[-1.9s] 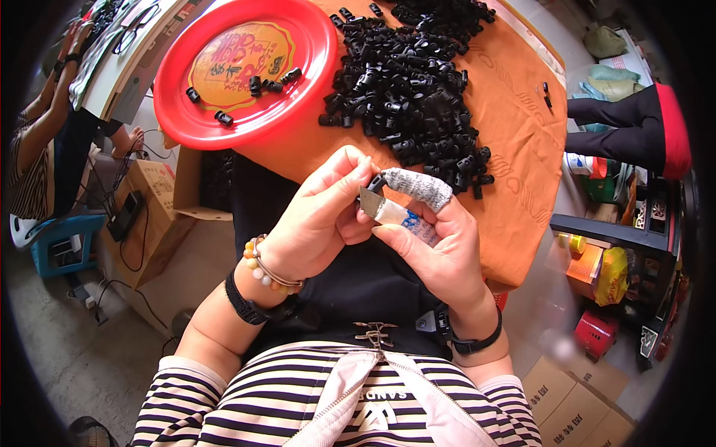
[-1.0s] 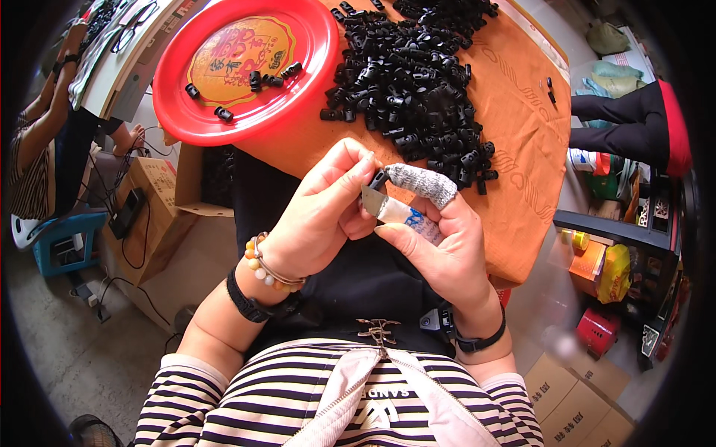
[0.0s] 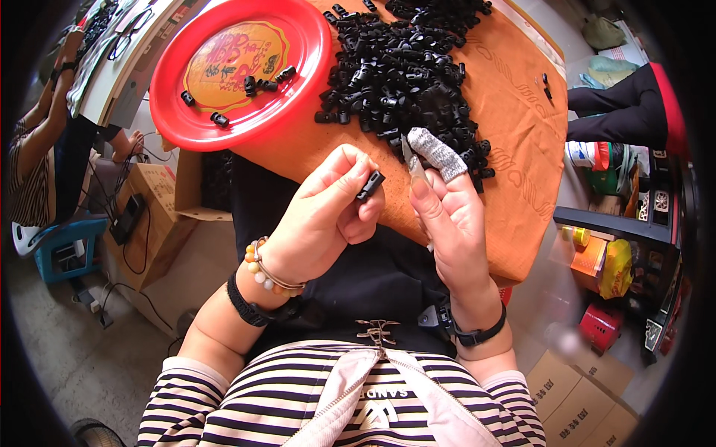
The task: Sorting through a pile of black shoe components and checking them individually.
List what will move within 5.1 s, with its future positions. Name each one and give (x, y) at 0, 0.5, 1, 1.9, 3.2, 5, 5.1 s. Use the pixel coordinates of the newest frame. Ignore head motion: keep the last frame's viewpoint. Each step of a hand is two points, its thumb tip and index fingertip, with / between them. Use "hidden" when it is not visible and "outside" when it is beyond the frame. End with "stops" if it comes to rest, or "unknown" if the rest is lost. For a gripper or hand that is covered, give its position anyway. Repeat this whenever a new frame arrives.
small knife with taped handle: (416, 170) (427, 158) (518, 166) (494, 199) (398, 201) stops
black plastic shoe component: (370, 186) (374, 189) (290, 113) (206, 74) stops
left hand: (362, 163)/(368, 175) (368, 168)/(374, 178) (274, 116)/(286, 104) (373, 178)/(383, 164) (363, 166)/(377, 169) (362, 164)/(371, 171) (361, 164)/(370, 171)
right hand: (416, 187)/(417, 142) (408, 165)/(420, 123) (496, 159)/(518, 134) (472, 207)/(497, 159) (397, 209)/(400, 166) (394, 213)/(395, 171) (392, 215)/(394, 171)

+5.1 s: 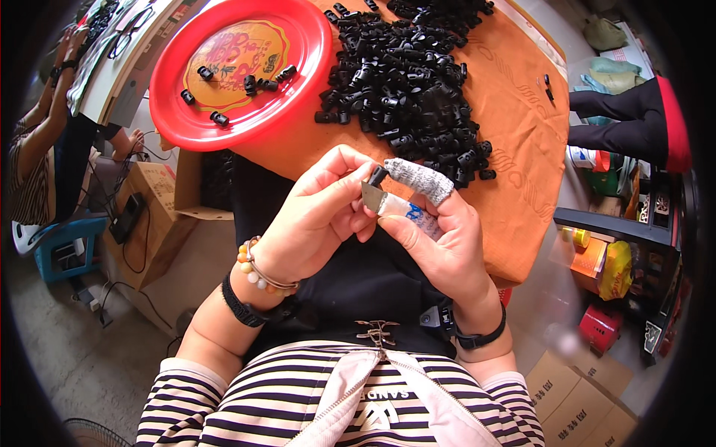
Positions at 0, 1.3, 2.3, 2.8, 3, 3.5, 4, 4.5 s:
small knife with taped handle: (394, 207) (398, 164) (498, 177) (496, 181) (475, 192) (438, 187) (425, 180) (412, 173)
black plastic shoe component: (378, 177) (385, 188) (233, 60) (231, 20) stops
left hand: (361, 165)/(370, 173) (371, 174)/(379, 179) (249, 107)/(263, 79) (377, 174)/(386, 166) (402, 188)/(410, 180) (374, 176)/(399, 169) (384, 181)/(398, 178) (377, 171)/(398, 182)
right hand: (391, 217)/(393, 173) (388, 178)/(394, 135) (481, 178)/(511, 154) (479, 186)/(511, 154) (450, 199)/(483, 150) (425, 208)/(443, 147) (409, 194)/(422, 142) (414, 192)/(415, 142)

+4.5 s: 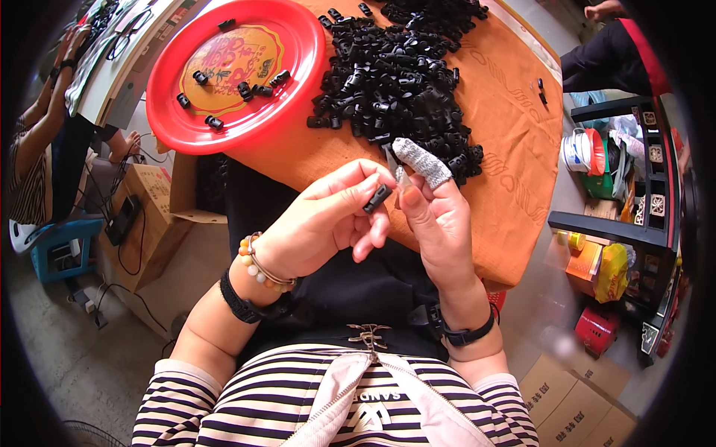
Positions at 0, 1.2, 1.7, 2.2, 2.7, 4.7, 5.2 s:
small knife with taped handle: (402, 177) (383, 211) (382, 213) (390, 210) (381, 212) (378, 212) (376, 207)
black plastic shoe component: (377, 199) (370, 184) (370, 188) (360, 204) (367, 184) (363, 182) (361, 180)
left hand: (367, 174)/(388, 186) (356, 168)/(370, 179) (357, 172)/(365, 187) (359, 176)/(366, 189) (355, 168)/(362, 182) (351, 166)/(359, 177) (348, 169)/(353, 177)
right hand: (403, 196)/(406, 146) (383, 222)/(387, 174) (382, 223)/(386, 178) (389, 222)/(387, 184) (380, 225)/(385, 179) (379, 225)/(381, 181) (381, 217)/(378, 180)

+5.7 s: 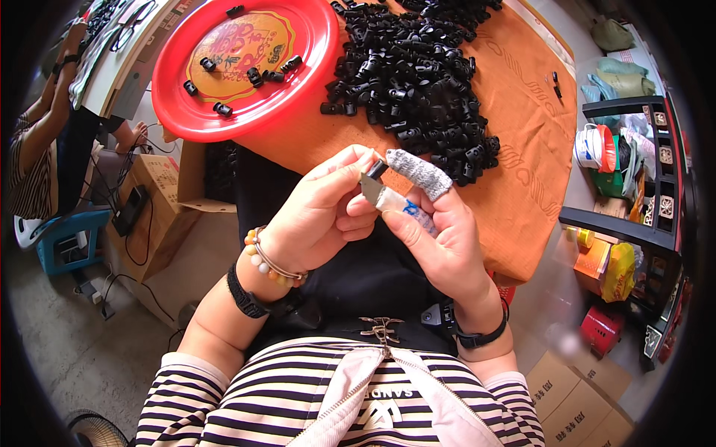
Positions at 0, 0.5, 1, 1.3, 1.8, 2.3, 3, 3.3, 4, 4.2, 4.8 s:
small knife with taped handle: (392, 201) (393, 199) (416, 164) (411, 152) (516, 167) (499, 163) (437, 196) (434, 193) (422, 187) (416, 190) (404, 193)
black plastic shoe component: (377, 170) (379, 171) (375, 176) (382, 189) (223, 73) stops
black plastic shoe component: hidden hidden hidden hidden hidden hidden (411, 199) (409, 199) (387, 177) (386, 168) (392, 164)
left hand: (363, 161)/(373, 166) (367, 162)/(376, 167) (369, 163)/(368, 179) (378, 172)/(385, 185) (203, 91)/(224, 66) (334, 140)/(354, 124) (402, 187)/(419, 208) (395, 187)/(415, 200) (374, 177)/(400, 162) (371, 169)/(395, 151) (372, 168)/(392, 149)
right hand: (396, 214)/(397, 169) (396, 209)/(396, 166) (419, 178)/(417, 142) (396, 165)/(408, 126) (496, 168)/(520, 143) (482, 167)/(515, 139) (417, 211)/(442, 139) (412, 208)/(437, 136) (415, 209)/(423, 150) (409, 207)/(423, 155) (398, 210)/(411, 161)

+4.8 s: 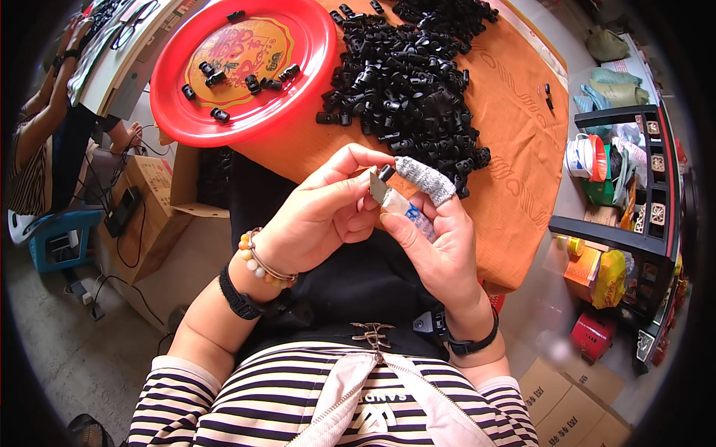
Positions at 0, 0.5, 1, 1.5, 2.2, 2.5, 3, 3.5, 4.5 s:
small knife with taped handle: (396, 202) (395, 202) (400, 199) (392, 203) (394, 202) (394, 203) (419, 175) (469, 154) (480, 193)
black plastic shoe component: (385, 174) (385, 175) (379, 178) (382, 171) (381, 171) (381, 172) (384, 182) (357, 151) (260, 51)
left hand: (366, 178)/(385, 159) (363, 175)/(387, 157) (364, 177)/(390, 159) (364, 174)/(384, 158) (366, 174)/(382, 159) (365, 178)/(381, 155) (371, 181)/(388, 162) (341, 149)/(361, 134) (397, 194)/(408, 185)
right hand: (389, 219)/(403, 171) (391, 219)/(400, 175) (394, 212)/(402, 173) (386, 218)/(400, 171) (389, 216)/(399, 170) (389, 216)/(396, 175) (418, 193)/(427, 146) (455, 161)/(470, 128) (459, 196)/(474, 155)

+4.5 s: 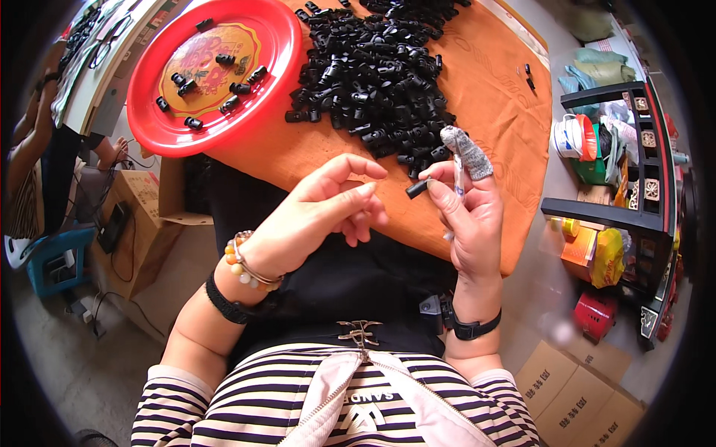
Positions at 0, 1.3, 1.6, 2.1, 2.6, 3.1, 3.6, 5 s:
small knife with taped handle: (459, 179) (370, 196) (370, 196) (370, 196) (369, 197) (368, 196) (382, 183) (449, 170)
black plastic shoe component: (418, 188) (350, 168) (353, 167) (353, 168) (351, 167) (349, 166) (342, 166) (204, 68)
left hand: (369, 186)/(382, 176) (334, 157)/(346, 156) (335, 156)/(350, 164) (337, 163)/(347, 165) (337, 166)/(343, 164) (334, 167)/(342, 162) (327, 159)/(339, 158) (287, 137)/(306, 116)
right hand: (436, 183)/(449, 140) (369, 211)/(369, 173) (367, 210)/(370, 171) (366, 214)/(368, 176) (366, 214)/(366, 172) (368, 210)/(365, 173) (383, 199)/(376, 162) (437, 178)/(459, 145)

